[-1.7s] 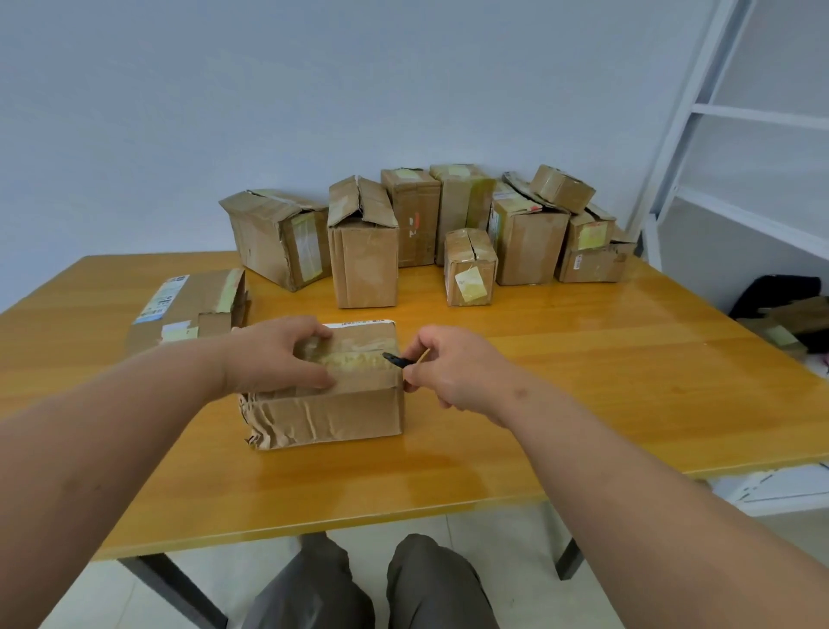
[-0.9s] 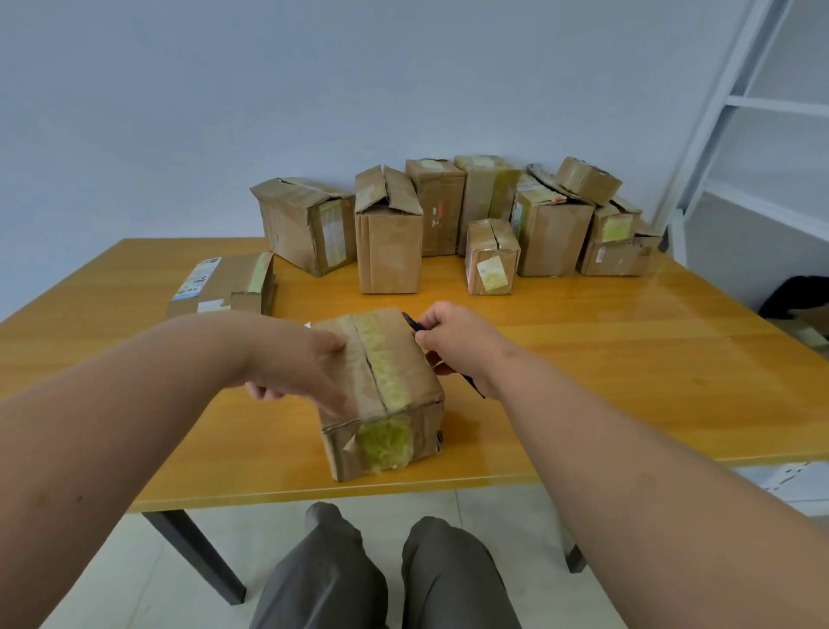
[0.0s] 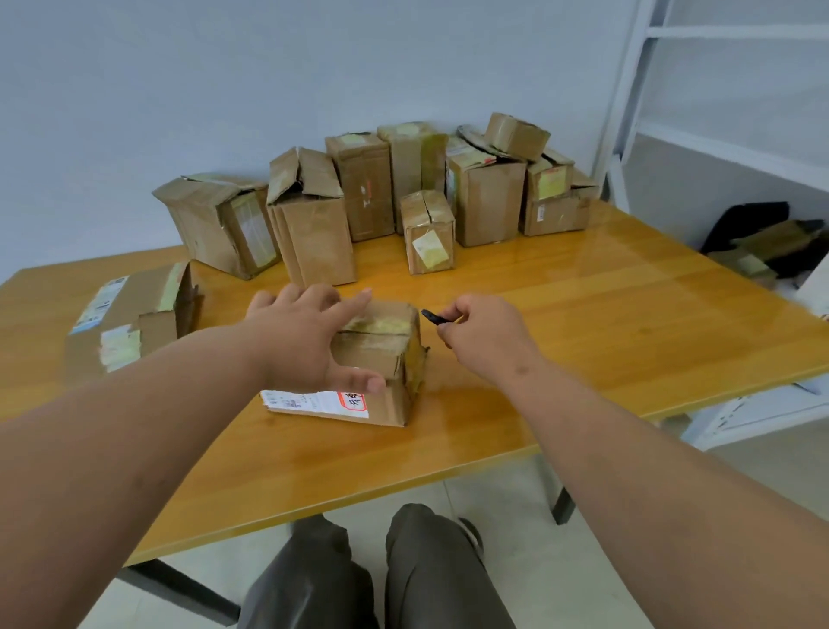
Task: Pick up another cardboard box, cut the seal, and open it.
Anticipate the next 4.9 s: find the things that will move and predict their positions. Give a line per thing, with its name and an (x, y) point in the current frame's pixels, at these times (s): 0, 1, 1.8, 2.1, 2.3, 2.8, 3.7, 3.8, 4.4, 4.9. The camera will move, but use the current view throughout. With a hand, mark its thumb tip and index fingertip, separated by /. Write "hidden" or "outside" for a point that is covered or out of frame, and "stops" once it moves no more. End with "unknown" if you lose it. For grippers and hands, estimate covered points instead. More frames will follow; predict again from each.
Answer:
small cardboard box with white shipping label: (350, 363) (353, 363) (350, 361) (346, 361) (346, 361) (346, 361) (344, 365) (345, 365) (346, 371) (338, 376)
black utility knife: (438, 319) (433, 329) (442, 342) (431, 342) (433, 341) (430, 337) (427, 348) (424, 358) (415, 309) (283, 336)
left hand: (388, 382)/(371, 290) (400, 376)/(369, 299) (395, 380)/(366, 297) (396, 378)/(366, 296) (397, 379)/(365, 298) (396, 379)/(364, 296) (396, 380)/(364, 298) (396, 380)/(362, 297) (301, 397)/(316, 314) (304, 392)/(295, 303)
right hand: (444, 324)/(436, 326) (447, 332)/(437, 339) (455, 349)/(451, 354) (444, 344)/(434, 348) (442, 342)/(434, 349) (438, 337)/(431, 344) (439, 349)/(431, 357) (436, 360)/(429, 366) (428, 307)/(415, 312) (286, 316)/(283, 333)

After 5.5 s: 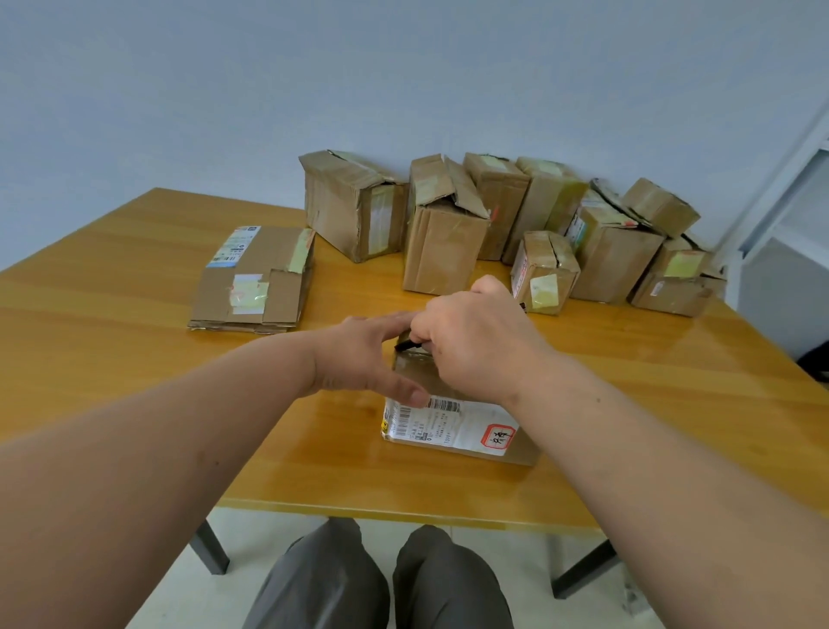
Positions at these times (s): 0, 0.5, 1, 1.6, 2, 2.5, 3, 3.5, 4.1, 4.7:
small cardboard box with white shipping label: (459, 397) (460, 396) (464, 393) (469, 391) (463, 398) (466, 393) (469, 393) (472, 397) (475, 397) (481, 397)
black utility knife: (412, 345) (418, 348) (447, 353) (467, 352) (433, 353) (473, 364) (517, 368) (521, 370) (535, 379) (601, 385)
left hand: (433, 406)/(438, 317) (428, 403)/(428, 313) (430, 404)/(426, 311) (433, 407)/(428, 313) (433, 409)/(427, 314) (432, 407)/(427, 311) (433, 411)/(425, 316) (510, 423)/(486, 333) (509, 427)/(484, 335) (511, 430)/(481, 334)
right hand: (430, 329)/(415, 346) (441, 337)/(433, 354) (477, 338)/(461, 358) (501, 336)/(484, 357) (456, 335)/(442, 354) (500, 342)/(482, 364) (547, 343)/(534, 367) (544, 351)/(532, 371) (566, 349)/(567, 381) (622, 370)/(606, 385)

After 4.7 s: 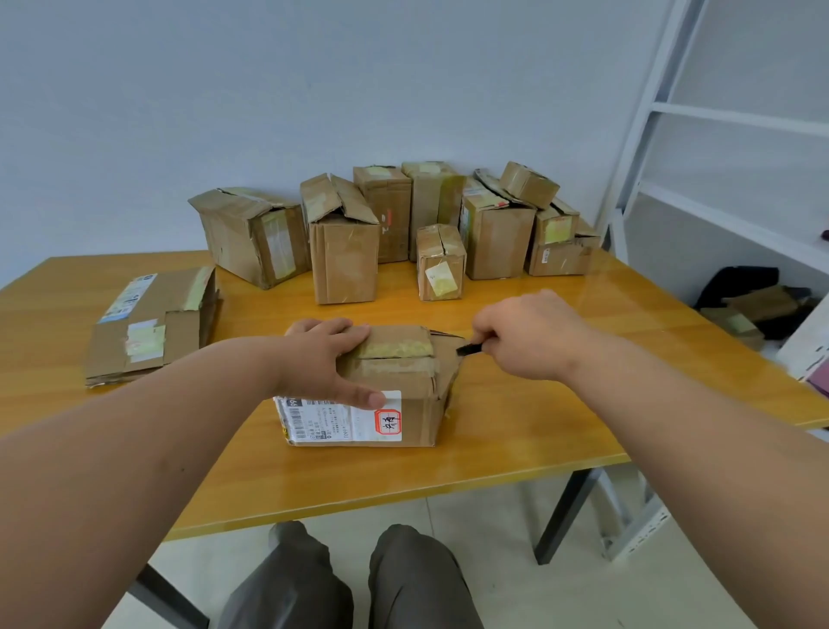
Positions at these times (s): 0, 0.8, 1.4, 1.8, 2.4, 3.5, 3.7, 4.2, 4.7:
small cardboard box with white shipping label: (369, 384) (359, 379) (360, 378) (358, 376) (356, 374) (357, 368) (354, 367) (349, 362) (329, 317)
black utility knife: (471, 349) (462, 362) (431, 337) (429, 340) (431, 329) (456, 360) (462, 356) (471, 369) (415, 335)
left hand: (387, 405)/(370, 328) (324, 372)/(331, 321) (336, 344)/(324, 325) (311, 301)/(303, 311) (296, 336)/(289, 304) (338, 355)/(298, 298) (342, 367)/(297, 298) (345, 373)/(289, 283) (341, 340)/(246, 234)
right hand: (486, 332)/(475, 348) (402, 344)/(428, 353) (396, 343)/(411, 335) (395, 345)/(414, 323) (399, 337)/(401, 327) (408, 333)/(429, 351) (394, 345)/(423, 340) (405, 369)/(412, 345) (371, 366)/(397, 331)

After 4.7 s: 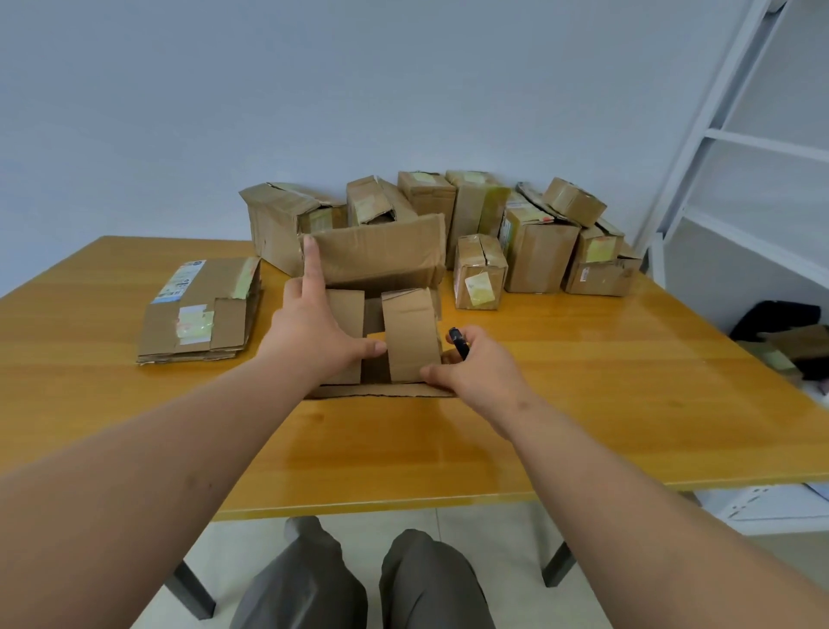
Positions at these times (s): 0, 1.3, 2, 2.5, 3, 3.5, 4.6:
small cardboard box with white shipping label: (378, 318) (373, 337) (372, 343) (373, 378) (376, 331) (377, 336) (369, 329)
black utility knife: (460, 344) (495, 380) (468, 345) (518, 409) (481, 361) (484, 350) (427, 296)
left hand: (388, 342)/(308, 231) (306, 300)/(317, 286) (295, 309)/(298, 271) (310, 357)/(308, 347) (307, 347)/(297, 247) (317, 295)/(312, 317) (346, 308)/(314, 293)
right hand: (415, 370)/(441, 337) (451, 363)/(458, 351) (445, 347)/(436, 329) (473, 347)/(456, 361) (442, 358)/(436, 307) (427, 294)/(438, 315) (399, 295)/(420, 296)

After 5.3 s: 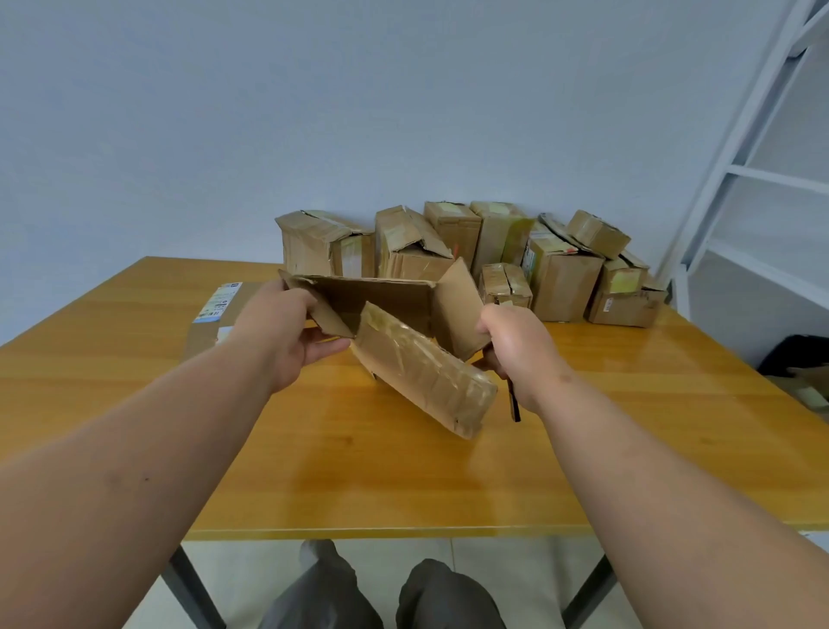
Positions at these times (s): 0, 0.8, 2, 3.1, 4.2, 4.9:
small cardboard box with white shipping label: (404, 337) (364, 428) (386, 427) (376, 426) (233, 315) (243, 326)
black utility knife: (510, 389) (427, 404) (467, 421) (465, 436) (279, 318) (318, 336)
left hand: (313, 308)/(320, 286) (329, 393)/(296, 357) (387, 439)/(365, 383) (342, 403)/(330, 386) (208, 307)/(201, 284) (250, 338)/(240, 312)
right hand: (483, 334)/(482, 335) (414, 408)/(411, 421) (429, 416)/(403, 387) (431, 429)/(408, 393) (287, 320)/(278, 298) (292, 330)/(273, 315)

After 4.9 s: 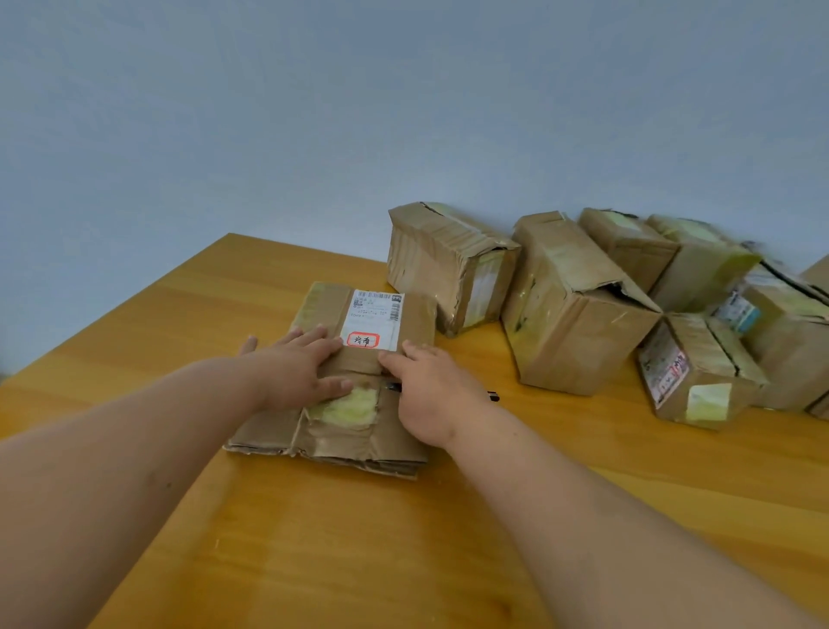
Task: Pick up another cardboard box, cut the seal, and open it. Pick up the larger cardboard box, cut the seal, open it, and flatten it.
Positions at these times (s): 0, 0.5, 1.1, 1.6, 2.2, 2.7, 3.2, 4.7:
black utility knife: (443, 392) (635, 308) (665, 335) (824, 481) outside outside outside outside
larger taped cardboard box: (576, 306) (576, 306) (589, 321) (647, 425) (622, 481) (639, 510) (619, 525) (632, 537)
left hand: (354, 381)/(340, 334) (467, 329)/(465, 290) (588, 334)/(569, 294) (689, 502)/(652, 377) (607, 457)/(494, 362) (635, 585)/(585, 408) outside/(655, 464) outside/(687, 486)
right hand: (411, 380)/(383, 349) (623, 318)/(632, 291) (634, 340)/(662, 294) (741, 486)/(804, 387) outside outside outside/(819, 535) outside

